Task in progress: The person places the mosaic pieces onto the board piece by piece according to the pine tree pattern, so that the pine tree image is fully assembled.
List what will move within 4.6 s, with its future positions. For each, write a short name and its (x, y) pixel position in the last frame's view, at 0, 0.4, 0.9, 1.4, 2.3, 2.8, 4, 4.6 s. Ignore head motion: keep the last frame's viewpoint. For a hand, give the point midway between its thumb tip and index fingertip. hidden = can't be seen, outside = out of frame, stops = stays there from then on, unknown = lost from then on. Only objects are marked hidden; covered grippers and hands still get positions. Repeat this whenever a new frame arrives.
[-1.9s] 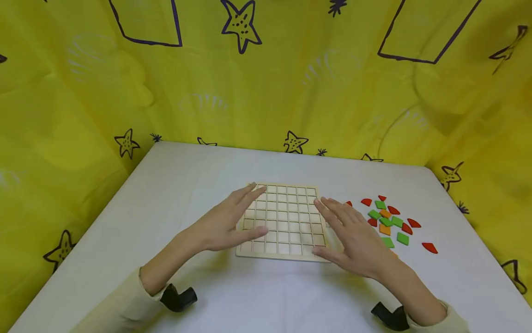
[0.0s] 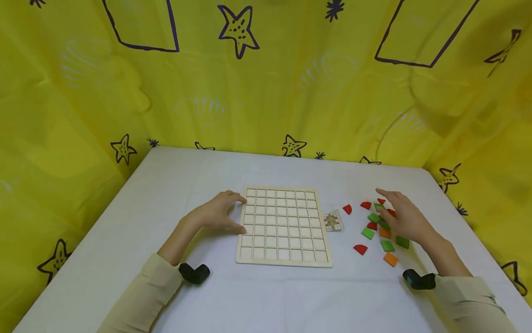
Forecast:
small red triangle tile: (382, 201) (382, 201) (382, 201) (379, 203) (352, 191) (331, 192) (288, 192) (283, 193)
right hand: (382, 202) (385, 201) (384, 205) (384, 207) (358, 197) (337, 197) (291, 197) (287, 197)

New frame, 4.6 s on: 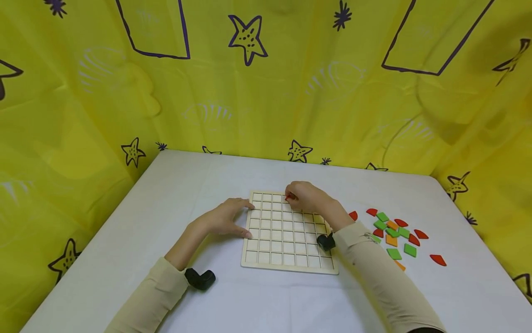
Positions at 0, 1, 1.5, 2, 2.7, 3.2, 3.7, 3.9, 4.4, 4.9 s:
green square tile: (382, 216) (382, 216) (382, 216) (382, 216) (382, 216) (380, 215) (380, 214) (374, 210) (351, 204) (322, 202)
right hand: (292, 202) (304, 192) (330, 197) (361, 208) (386, 218) (382, 218) (383, 217) (378, 214) (356, 208) (327, 205)

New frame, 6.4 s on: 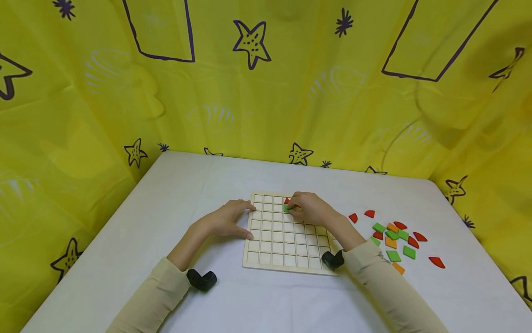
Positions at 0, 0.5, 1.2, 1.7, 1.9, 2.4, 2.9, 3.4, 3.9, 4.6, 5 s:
red quarter-circle tile: (353, 217) (353, 217) (353, 217) (353, 217) (353, 217) (352, 215) (346, 211) (334, 202) (311, 206) (297, 208) (298, 210)
right hand: (293, 212) (316, 208) (348, 214) (354, 219) (354, 220) (352, 219) (347, 215) (336, 206) (312, 211) (298, 213) (306, 211)

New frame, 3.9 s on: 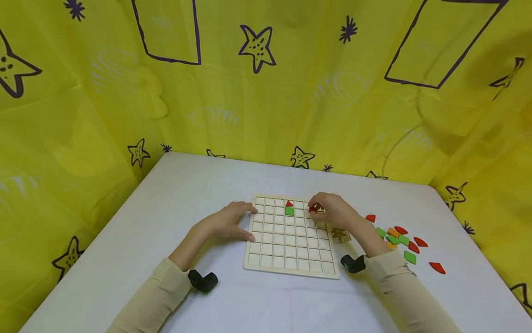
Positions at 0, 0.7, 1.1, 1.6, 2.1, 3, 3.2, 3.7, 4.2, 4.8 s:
red quarter-circle tile: (313, 209) (298, 211) stops
red quarter-circle tile: (371, 218) (371, 218) (371, 218) (371, 218) (371, 218) (370, 217) (369, 216) (360, 209) (338, 204) (306, 205)
right hand: (314, 213) (300, 216) (308, 214) (340, 212) (365, 216) (374, 221) (374, 221) (364, 214) (344, 209) (311, 210)

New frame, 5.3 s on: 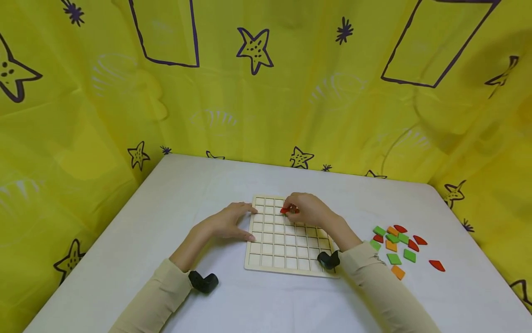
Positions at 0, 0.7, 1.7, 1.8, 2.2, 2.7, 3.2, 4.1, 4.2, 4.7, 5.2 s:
right hand: (290, 214) (282, 215) (282, 215) (283, 214) (283, 214) (311, 212) (340, 219) (389, 229) (392, 233) (396, 249) (397, 249)

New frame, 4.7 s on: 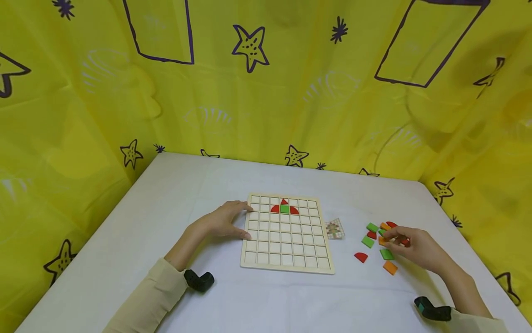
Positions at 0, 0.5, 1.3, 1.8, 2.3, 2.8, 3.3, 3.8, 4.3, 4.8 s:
orange square tile: (384, 241) (384, 241) (380, 230) (354, 215) (333, 211) (312, 212) (294, 215) (285, 218) stops
right hand: (389, 245) (390, 245) (385, 234) (362, 221) (339, 216) (318, 216) (300, 221) (292, 222) stops

